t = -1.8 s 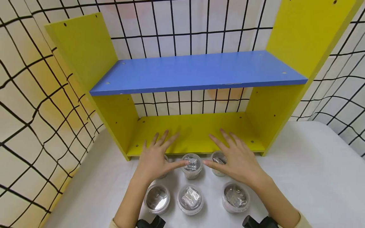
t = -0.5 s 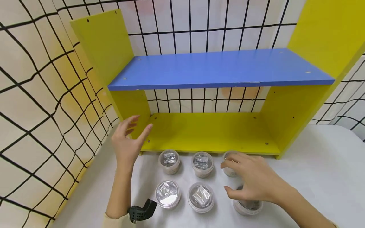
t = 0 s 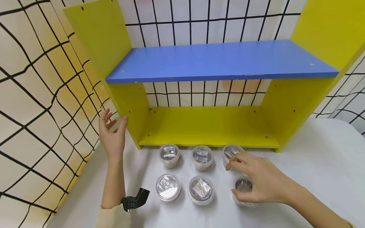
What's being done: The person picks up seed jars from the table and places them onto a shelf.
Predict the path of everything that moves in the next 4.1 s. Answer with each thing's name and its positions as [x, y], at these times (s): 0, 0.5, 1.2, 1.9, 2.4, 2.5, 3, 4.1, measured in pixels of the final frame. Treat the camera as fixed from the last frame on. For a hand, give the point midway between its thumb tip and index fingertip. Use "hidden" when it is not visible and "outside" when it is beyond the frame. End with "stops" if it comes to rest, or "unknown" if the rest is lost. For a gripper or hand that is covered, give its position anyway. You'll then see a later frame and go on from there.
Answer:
large seed jar with red label: [245, 190] [245, 190] [246, 194] [245, 194] [245, 187] [245, 184] [242, 170] hidden
left hand: [121, 112] [134, 117] [133, 119] stops
right hand: [231, 182] [234, 192] [243, 196] [241, 196] [240, 188] [238, 185] [234, 171] unknown

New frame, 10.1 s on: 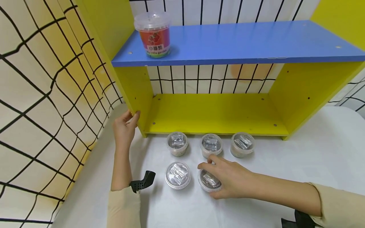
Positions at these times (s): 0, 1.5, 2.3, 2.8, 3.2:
large seed jar with red label: [210, 180] [214, 171] [224, 152] [233, 129] [247, 104]
right hand: [207, 181] [210, 170] [219, 152] [229, 130] [245, 103]

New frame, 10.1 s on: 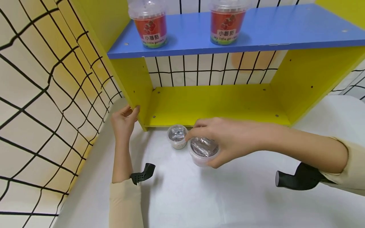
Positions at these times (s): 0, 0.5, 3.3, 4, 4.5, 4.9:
large seed jar with red label: [204, 149] [215, 140] hidden hidden [303, 17] [303, 17]
right hand: [198, 154] [210, 144] unknown

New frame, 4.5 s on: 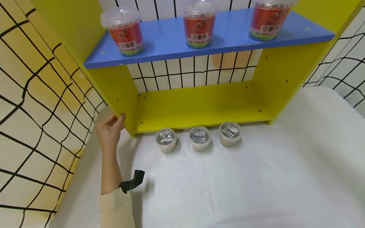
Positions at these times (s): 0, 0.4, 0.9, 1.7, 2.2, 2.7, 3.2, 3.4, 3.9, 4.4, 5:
small seed jar with yellowish label: [229, 134] [229, 134] [229, 134] [229, 134] [229, 134] [228, 135] [228, 135] [228, 135] [228, 135] [228, 135] [235, 130]

